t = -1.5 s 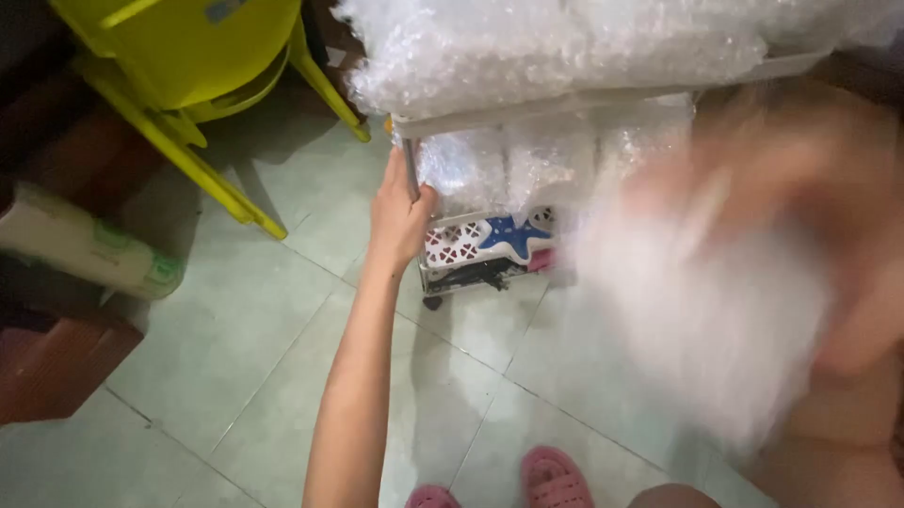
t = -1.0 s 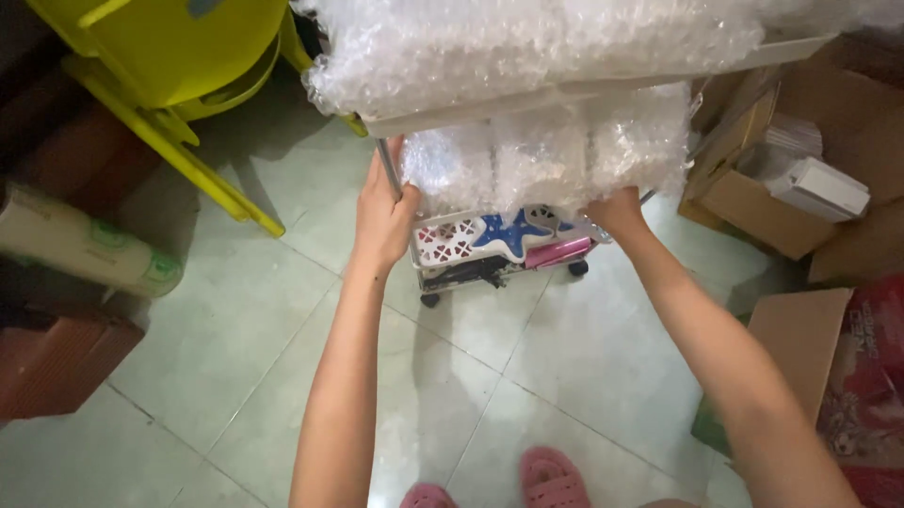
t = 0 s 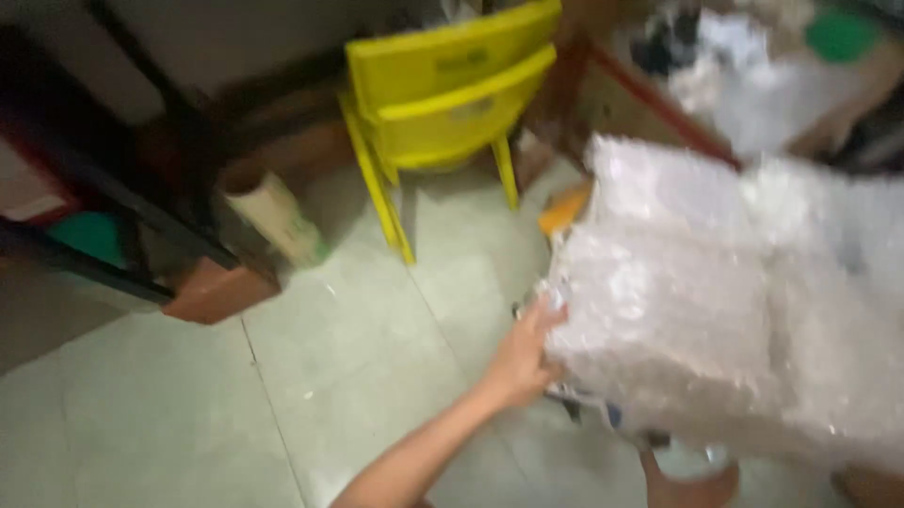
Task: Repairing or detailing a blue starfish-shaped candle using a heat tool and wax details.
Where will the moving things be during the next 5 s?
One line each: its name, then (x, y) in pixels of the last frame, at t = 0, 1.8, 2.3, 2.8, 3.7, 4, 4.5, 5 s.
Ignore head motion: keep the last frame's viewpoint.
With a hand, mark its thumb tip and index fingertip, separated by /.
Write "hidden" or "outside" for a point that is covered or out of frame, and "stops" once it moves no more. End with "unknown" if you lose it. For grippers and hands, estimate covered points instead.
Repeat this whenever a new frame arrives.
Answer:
blue starfish dish with white rim: (610, 413) outside hidden hidden hidden hidden hidden hidden
left hand: (558, 376)/(562, 318) outside unknown

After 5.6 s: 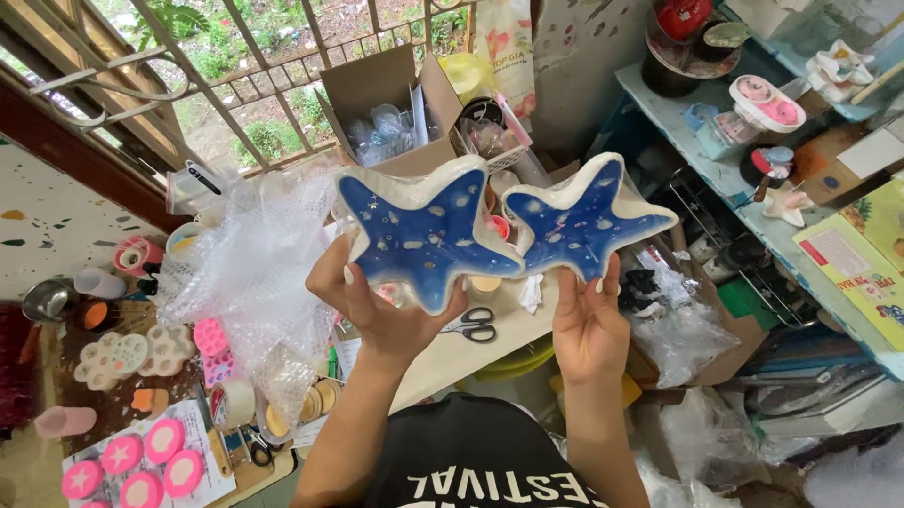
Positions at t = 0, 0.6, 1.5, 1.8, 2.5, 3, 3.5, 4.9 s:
blue starfish dish with white rim: (427, 237) (427, 258) (412, 345) (350, 356) stops
blue starfish dish with white rim: (583, 223) (594, 229) (562, 252) (527, 261) (495, 271) (479, 273) (480, 266) (491, 254)
left hand: (462, 274)/(351, 266) (454, 306)/(388, 262) (435, 363)/(404, 340) (458, 282)/(468, 244) (466, 263)/(463, 237) (435, 256)/(458, 241) (413, 242)/(458, 230) (415, 204)/(460, 202)
right hand: (597, 285)/(612, 257) (610, 286)/(608, 256) (584, 310)/(599, 289) (551, 317)/(565, 293) (572, 310)/(561, 274) (503, 260)/(511, 233) (503, 255)/(515, 224) (577, 258)/(552, 230)

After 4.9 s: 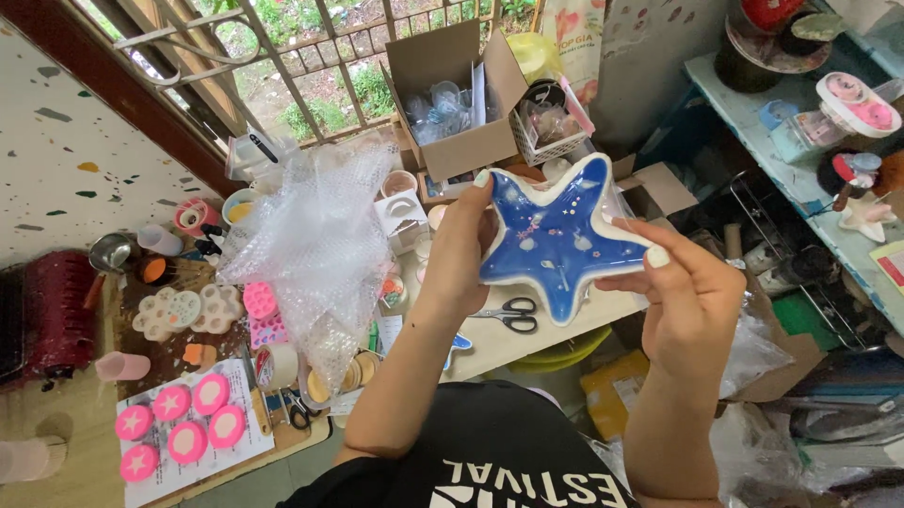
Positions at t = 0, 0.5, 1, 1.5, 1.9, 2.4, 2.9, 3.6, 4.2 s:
blue starfish dish with white rim: (459, 343) (459, 343) (459, 343) (459, 343) (459, 343) (459, 343) (459, 343) (459, 343) (475, 270)
blue starfish dish with white rim: (559, 240) (559, 238) (561, 222) (566, 224) (567, 219) (588, 252) (625, 290) (637, 287) (703, 370)
left hand: (485, 182)/(529, 185) (484, 186)/(528, 186) (472, 185)/(529, 184) (482, 194)/(534, 185) (486, 175)/(526, 166) (428, 299)/(446, 302) (409, 365)/(424, 369) (432, 376)/(406, 361) (437, 359)/(399, 314)
right hand: (657, 251)/(628, 220) (657, 252)/(630, 222) (567, 286)/(558, 259) (568, 286)/(559, 262) (566, 271)/(558, 252) (582, 290)/(576, 285) (611, 312)/(610, 309) (616, 315)/(619, 306) (676, 399)/(679, 385)

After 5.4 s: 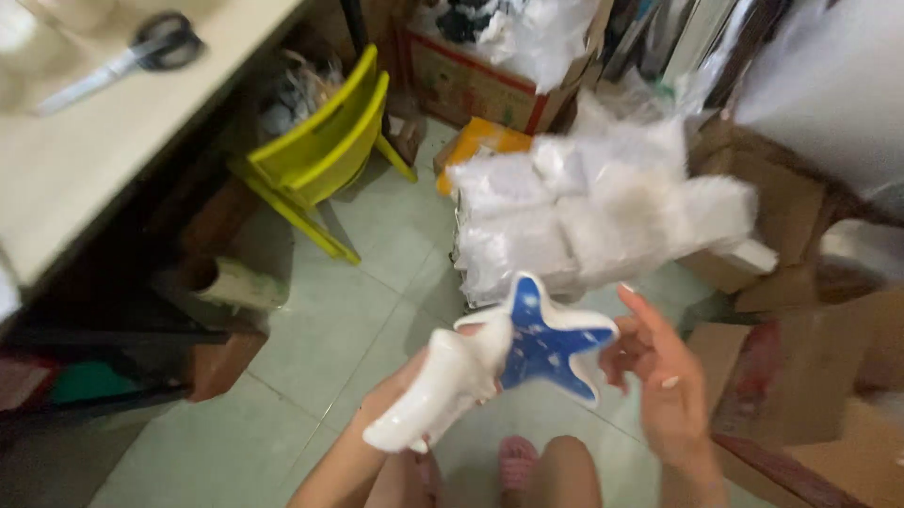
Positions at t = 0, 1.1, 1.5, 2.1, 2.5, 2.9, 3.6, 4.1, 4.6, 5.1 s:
blue starfish dish with white rim: (441, 384) (475, 421) (479, 413) (482, 423) (488, 427) (494, 446) (513, 323) (507, 322) stops
blue starfish dish with white rim: (544, 343) (569, 289) (563, 290) (552, 306) stops
left hand: (485, 384)/(503, 374) (472, 433)/(463, 374) (474, 429)/(463, 371) (488, 429)/(476, 371) (488, 438)/(487, 381) (488, 453)/(500, 393) (469, 414)/(460, 376) (467, 415)/(461, 380) (463, 406)/(457, 373) (443, 288)/(431, 269)
right hand: (667, 383)/(624, 302) (572, 303)/(563, 301) (555, 298)/(548, 300) (535, 387)/(512, 394) (539, 380)/(518, 376) (528, 406)/(512, 389) (520, 319)/(532, 316) (526, 313)/(533, 307) (527, 316)/(539, 309) (517, 304)/(524, 273)

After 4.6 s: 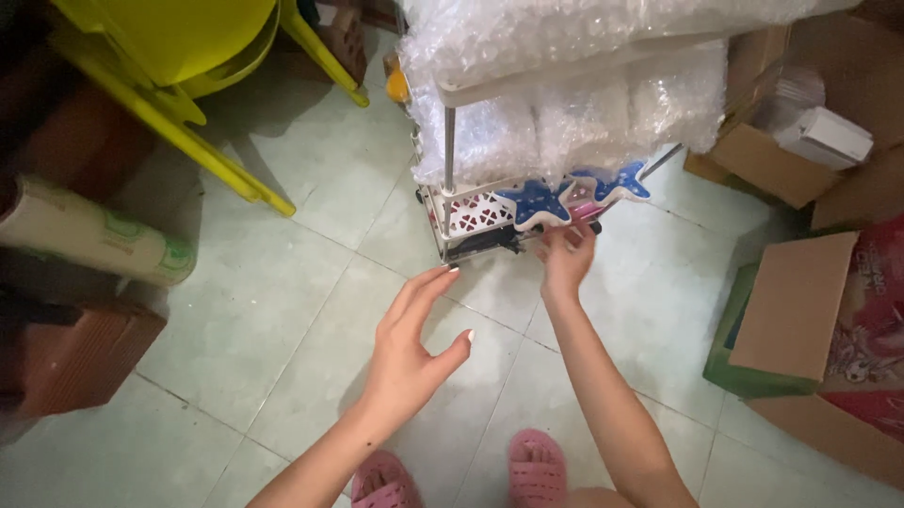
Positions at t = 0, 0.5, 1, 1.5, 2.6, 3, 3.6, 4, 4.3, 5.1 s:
blue starfish dish with white rim: (537, 202) (537, 202) (537, 202) (537, 202) (537, 202) (517, 199) (511, 203) (516, 203) (523, 206) (523, 208)
white and pale blue starfish dish: hidden hidden hidden (431, 154) (391, 153) (328, 180) (318, 192) (324, 191) stops
left hand: (462, 333)/(451, 271) (429, 146)/(410, 123) (465, 161)/(447, 148) (441, 180)/(412, 146) (348, 171)/(362, 179) (289, 202)/(300, 210) (285, 216)/(296, 220) (289, 214)/(300, 219) stops
right hand: (559, 224)/(578, 216) (558, 164)/(577, 89) (593, 163)/(584, 107) (591, 160)/(597, 90) (637, 211)/(638, 210) (498, 230)/(560, 199) (511, 232)/(551, 185) (509, 235)/(555, 190) (520, 238)/(568, 205) (584, 208)/(641, 191)

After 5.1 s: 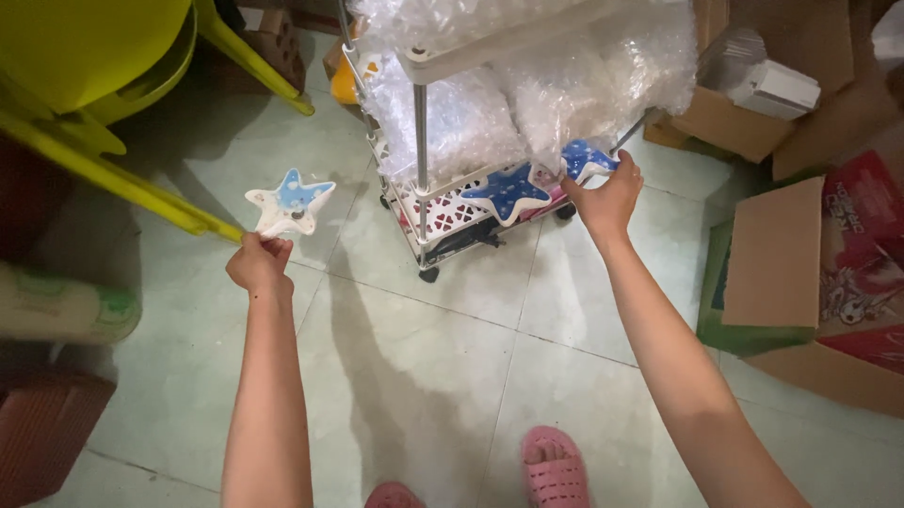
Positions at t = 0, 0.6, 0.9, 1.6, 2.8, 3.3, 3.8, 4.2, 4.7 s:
blue starfish dish with white rim: (586, 159) (575, 156) (574, 156) (542, 182) hidden hidden hidden hidden hidden
white and pale blue starfish dish: (290, 203) (293, 203) (292, 203) (310, 243) hidden outside hidden hidden hidden
left hand: (254, 235)/(267, 236) (255, 236)/(268, 238) (255, 237)/(268, 241) (281, 266)/(293, 273) unknown
right hand: (566, 180)/(621, 153) (561, 184)/(589, 159) (561, 183)/(588, 158) (527, 197)/(571, 160) unknown

